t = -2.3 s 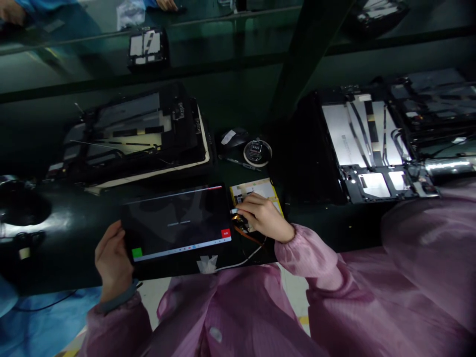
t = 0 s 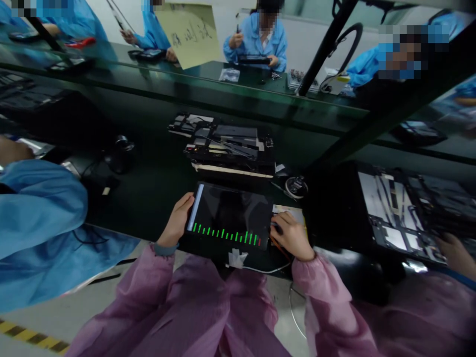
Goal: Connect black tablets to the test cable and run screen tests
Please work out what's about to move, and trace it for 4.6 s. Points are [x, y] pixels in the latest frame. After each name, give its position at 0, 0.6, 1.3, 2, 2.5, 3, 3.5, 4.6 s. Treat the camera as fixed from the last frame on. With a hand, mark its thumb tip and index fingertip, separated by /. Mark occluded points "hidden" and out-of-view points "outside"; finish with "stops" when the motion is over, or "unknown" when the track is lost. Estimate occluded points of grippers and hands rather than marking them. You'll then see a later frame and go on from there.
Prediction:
black tablet: [229, 216] [221, 215] [221, 216] [220, 218] [220, 218] [220, 218] [223, 211] [214, 218]
orange test cable with connector: [277, 232] [275, 234] [275, 234] [278, 238] [277, 237] [282, 240] [271, 222] [272, 231]
right hand: [271, 224]/[268, 224] [293, 225]/[289, 218] [303, 231]/[294, 220] [299, 261]/[294, 261] [291, 258]/[283, 257] [319, 248]/[307, 243] [271, 225]/[275, 222] [266, 214]/[266, 217]

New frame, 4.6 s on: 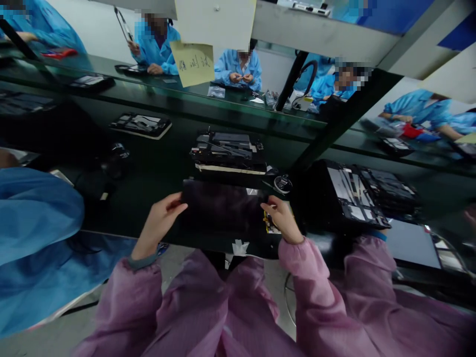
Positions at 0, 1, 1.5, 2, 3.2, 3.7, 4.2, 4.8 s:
black tablet: [223, 207] [185, 225] [183, 176] [181, 121] stops
black tablet: [228, 148] [228, 148] [228, 148] [228, 148] [214, 218] [209, 207] [213, 216] [213, 220]
left hand: [186, 203]/[184, 193] [154, 226]/[152, 218] unknown
right hand: [264, 203]/[263, 206] [265, 227]/[259, 215] unknown

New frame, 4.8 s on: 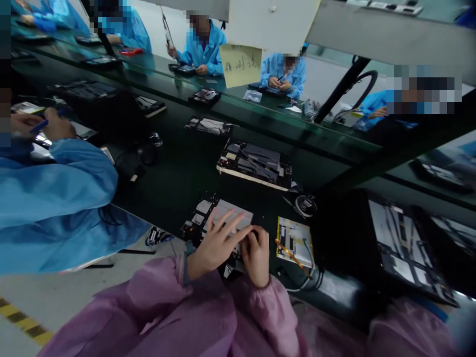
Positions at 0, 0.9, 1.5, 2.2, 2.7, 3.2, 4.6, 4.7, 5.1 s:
black tablet: [222, 228] [230, 233] [248, 224] [233, 224] [228, 229] [228, 222] stops
right hand: [247, 240]/[243, 234] [273, 244]/[267, 243] [300, 237]/[290, 238] [278, 231]/[276, 229] [273, 231]/[271, 229] [296, 243]/[293, 240] [286, 240]/[285, 239] [285, 240]/[284, 240] [295, 244]/[289, 240]

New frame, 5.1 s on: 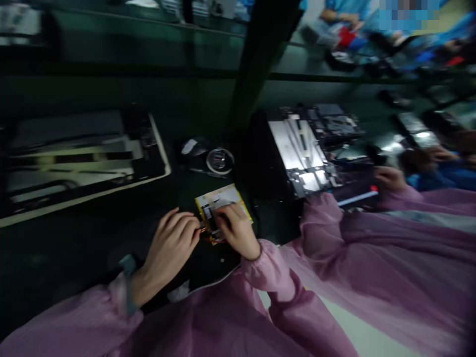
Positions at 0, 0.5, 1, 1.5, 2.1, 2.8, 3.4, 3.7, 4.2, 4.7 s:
orange test cable with connector: [209, 233] [206, 229] [206, 229] [205, 228] [231, 236] [226, 249] [207, 247] [204, 242] [204, 232] [203, 233]
left hand: [196, 230]/[198, 231] [196, 225]/[198, 226] [197, 223]/[200, 224] [196, 223]/[201, 224] [221, 233]/[219, 230] [219, 228]/[222, 228] [197, 269]/[203, 259] [179, 233]/[191, 224] [184, 278]/[190, 259] [186, 275]/[183, 269]
right hand: [217, 217]/[211, 217] [213, 222]/[208, 221] [213, 225]/[204, 222] [208, 229]/[200, 224] [246, 243]/[242, 234] [240, 260]/[230, 257] [213, 235]/[211, 238] [215, 229]/[214, 234] [219, 230]/[205, 227] [210, 237]/[206, 240]

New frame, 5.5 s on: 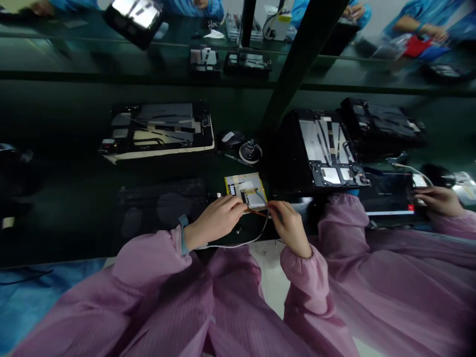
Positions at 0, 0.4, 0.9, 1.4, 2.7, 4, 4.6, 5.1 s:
black tablet: [162, 207] [162, 207] [162, 207] [162, 207] [162, 207] [162, 207] [168, 212] [174, 199]
orange test cable with connector: [254, 210] [253, 214] [243, 213] [231, 206] [231, 207] [224, 206] stops
left hand: [241, 214]/[247, 211] [241, 214]/[246, 214] [234, 211]/[235, 214] [229, 212]/[228, 213] [229, 209]/[229, 214] [200, 231]/[202, 209] [94, 223]/[111, 215] [106, 203]/[117, 201]
right hand: [270, 209]/[265, 206] [261, 217]/[255, 212] [250, 216]/[249, 216] [233, 209]/[230, 210] [233, 210]/[230, 212] [248, 186]/[242, 180] [247, 184]/[243, 179] [250, 183]/[246, 175]

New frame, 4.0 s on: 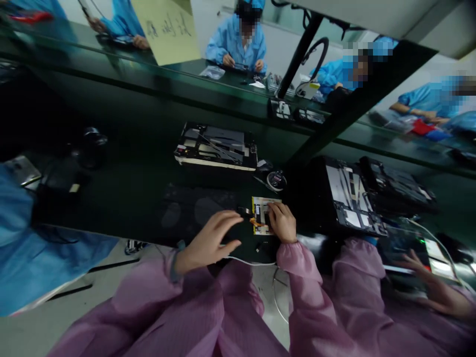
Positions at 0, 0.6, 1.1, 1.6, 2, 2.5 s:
black tablet: [199, 211] [197, 216] [204, 205] stops
left hand: [236, 239]/[242, 219] [151, 208]/[157, 205] [159, 195]/[164, 195] [160, 190]/[162, 190] stops
right hand: [272, 210]/[267, 203] [271, 208]/[267, 203] [279, 208]/[276, 200] [219, 209]/[216, 196] [217, 235]/[211, 224] [210, 238]/[205, 223]

